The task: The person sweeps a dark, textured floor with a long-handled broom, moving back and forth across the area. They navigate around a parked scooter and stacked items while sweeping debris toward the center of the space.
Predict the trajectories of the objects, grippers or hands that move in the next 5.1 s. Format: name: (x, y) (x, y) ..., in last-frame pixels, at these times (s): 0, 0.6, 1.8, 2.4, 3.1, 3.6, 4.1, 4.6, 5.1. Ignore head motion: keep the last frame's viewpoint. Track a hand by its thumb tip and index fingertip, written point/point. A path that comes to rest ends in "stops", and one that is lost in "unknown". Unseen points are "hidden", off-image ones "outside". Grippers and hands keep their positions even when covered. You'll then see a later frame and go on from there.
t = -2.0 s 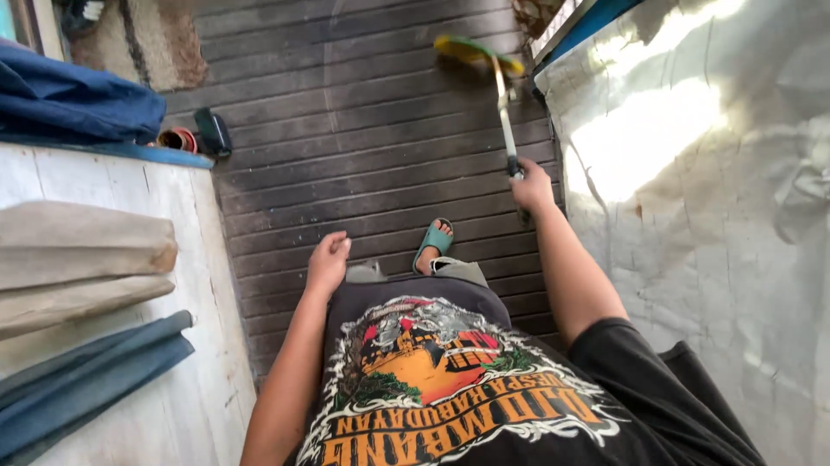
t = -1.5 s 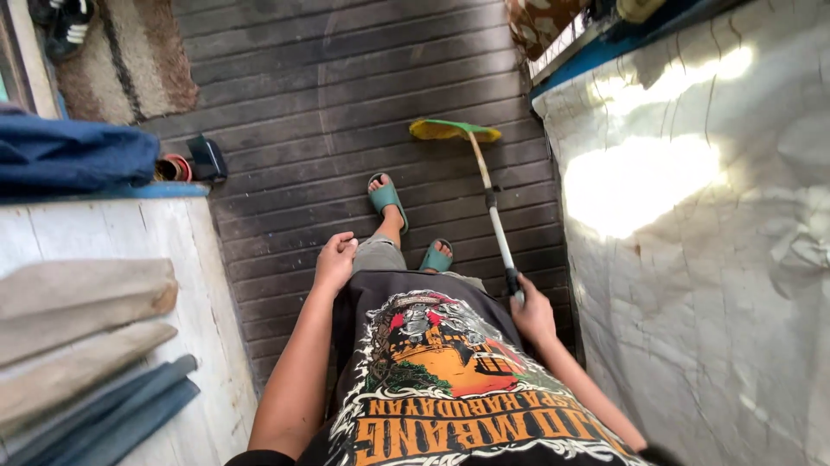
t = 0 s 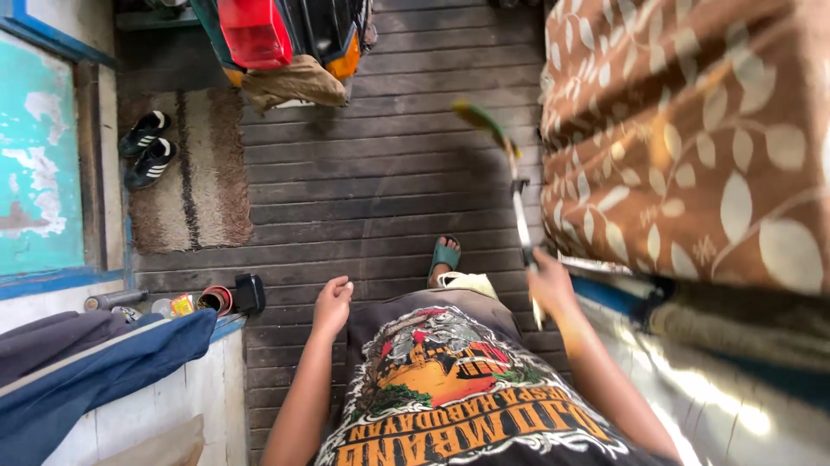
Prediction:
long-handled broom with green and yellow head: (517, 192) (489, 110) outside outside outside outside outside (487, 10) (428, 48)
left hand: (352, 287)/(348, 282) (447, 202)/(428, 181) outside outside outside outside outside outside (382, 97)/(393, 91)
right hand: (526, 273)/(529, 256) (442, 173)/(458, 163) (364, 60)/(359, 56) outside outside outside (468, 23)/(468, 24) (491, 65)/(480, 66) (422, 121)/(417, 107)

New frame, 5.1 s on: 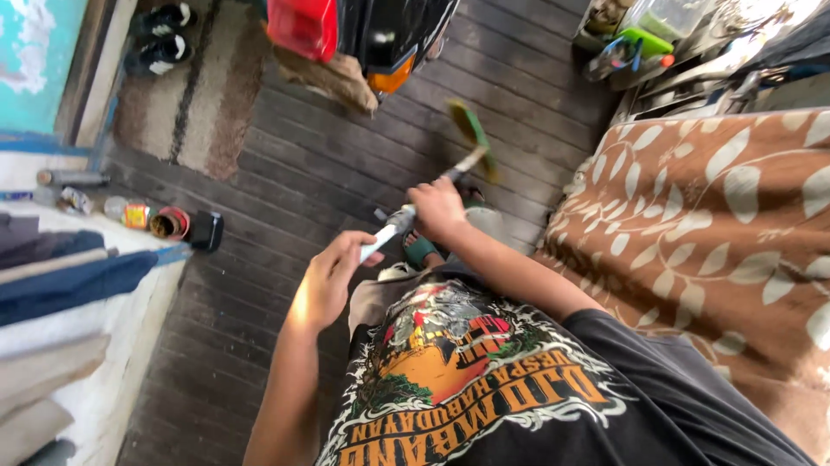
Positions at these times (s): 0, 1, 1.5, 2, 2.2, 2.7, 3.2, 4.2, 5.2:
long-handled broom with green and yellow head: (450, 177) (481, 223) (538, 227) (433, 264) (462, 248) (317, 460) (325, 422) outside outside
left hand: (362, 250)/(380, 239) (436, 306)/(448, 278) (475, 272)/(486, 255) (438, 346)/(438, 325) (429, 331)/(434, 312) outside outside outside outside
right hand: (420, 218)/(421, 203) (446, 244)/(448, 241) (503, 240)/(499, 228) (454, 274)/(435, 260) (473, 261)/(457, 248) (357, 441)/(336, 446) (354, 398)/(342, 401) outside outside

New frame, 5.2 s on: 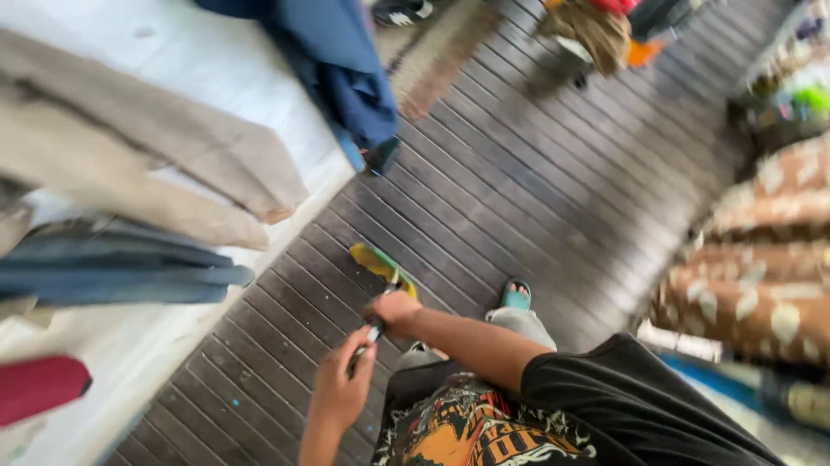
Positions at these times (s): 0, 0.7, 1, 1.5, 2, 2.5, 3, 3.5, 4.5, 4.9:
long-handled broom with green and yellow head: (388, 293) (633, 243) (603, 241) (700, 259) (647, 211) (618, 126) (499, 0) (687, 37) (792, 120) (774, 103)
left hand: (373, 353)/(373, 332) (577, 260)/(586, 259) (557, 296)/(558, 276) (645, 280)/(630, 271) (636, 234)/(616, 229) (549, 102)/(548, 104) outside/(464, 1) (654, 19)/(643, 25) (754, 76)/(747, 79) (755, 7)/(742, 20)
right hand: (383, 324)/(378, 319) (568, 263)/(566, 254) (527, 267)/(527, 262) (619, 279)/(618, 264) (585, 246)/(584, 227) (553, 158)/(555, 147) (470, 51)/(469, 43) (644, 48)/(644, 56) (739, 113)/(748, 117) (679, 92)/(689, 88)

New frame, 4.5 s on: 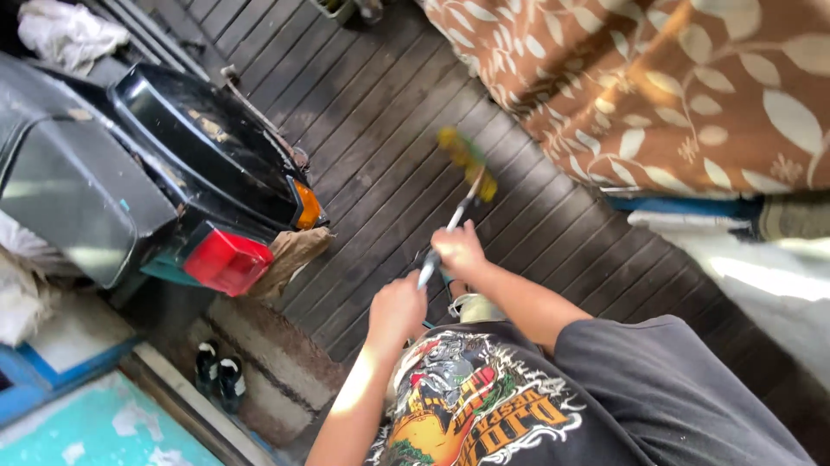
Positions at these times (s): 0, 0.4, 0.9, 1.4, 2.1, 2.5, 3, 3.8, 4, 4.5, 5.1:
long-handled broom with green and yellow head: (460, 211) (446, 253) (423, 279) (446, 307) (473, 375) (504, 284) (444, 336) (435, 361) (460, 332) (450, 343) (482, 292)
left hand: (421, 295)/(415, 279) (367, 364)/(367, 339) (353, 348)/(354, 330) (351, 383)/(363, 378) (355, 355)/(366, 354) (359, 282)/(369, 284) (385, 236)/(392, 245) (401, 247)/(403, 253) (402, 244)/(403, 250) (382, 247)/(384, 255) (396, 262)/(397, 267)
right hand: (439, 249)/(444, 237) (405, 303)/(402, 292) (386, 326)/(388, 323) (388, 373)/(386, 373) outside/(465, 448) (464, 352)/(484, 340) (381, 430)/(403, 415) (366, 451)/(390, 435) (396, 389)/(418, 381) (376, 449)/(402, 429) (413, 357)/(434, 346)

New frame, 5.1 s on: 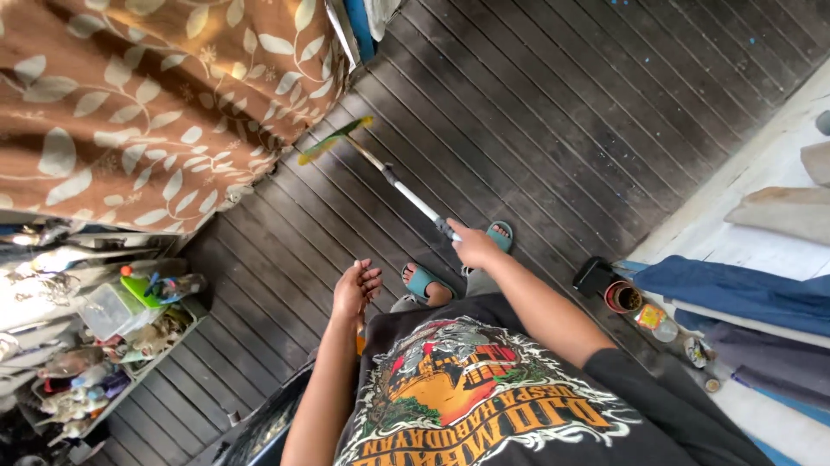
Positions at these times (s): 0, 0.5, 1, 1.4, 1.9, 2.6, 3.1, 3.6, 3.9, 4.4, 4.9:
long-handled broom with green and yellow head: (390, 176) (543, 227) (514, 91) (518, 107) (483, 18) outside outside outside (562, 27) (484, 25) (535, 107)
left hand: (357, 260)/(369, 260) (385, 231)/(394, 235) (382, 176)/(390, 182) (384, 143)/(396, 146) (392, 85)/(404, 94) outside/(407, 3) outside/(452, 13) (465, 39)/(469, 50) (464, 57)/(471, 61) (471, 149)/(475, 150) (476, 202)/(479, 199)
right hand: (458, 244)/(451, 223) (595, 320)/(593, 296) (547, 178)/(549, 163) (585, 175)/(577, 158) (531, 108)/(531, 93) (546, 54)/(550, 47) (664, 35)/(648, 25) outside (678, 36)/(650, 28) (568, 62)/(551, 50) (628, 120)/(607, 110)

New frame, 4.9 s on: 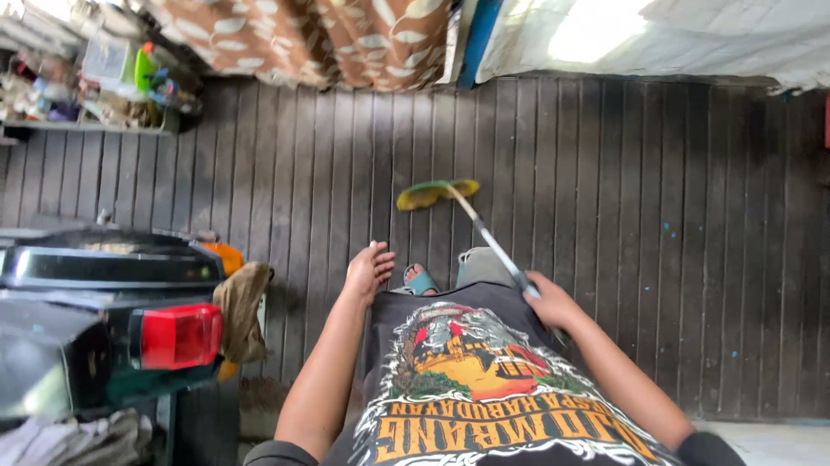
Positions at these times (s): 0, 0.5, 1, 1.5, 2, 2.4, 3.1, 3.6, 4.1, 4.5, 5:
long-handled broom with green and yellow head: (479, 224) (456, 187) (436, 222) (414, 277) (322, 229) (330, 255) (232, 183) (212, 168) (112, 206) (180, 170) (145, 183)
left hand: (374, 242)/(385, 244) (405, 279)/(415, 279) (407, 319)/(417, 317) (380, 332)/(393, 325) (291, 342)/(307, 335) (243, 326)/(261, 322) (217, 276)/(224, 269) (194, 251)/(202, 247) (45, 283)/(73, 274) (122, 243)/(134, 234) (42, 256)/(65, 244)
right hand: (521, 296)/(522, 277) (499, 269)/(498, 241) (482, 276)/(478, 257) (476, 330)/(471, 302) (352, 287)/(358, 262) (395, 324)/(397, 299) (233, 248)/(259, 234) (264, 202)/(276, 203) (336, 231)/(348, 232) (335, 260)/(344, 259) (345, 288)/(354, 290)

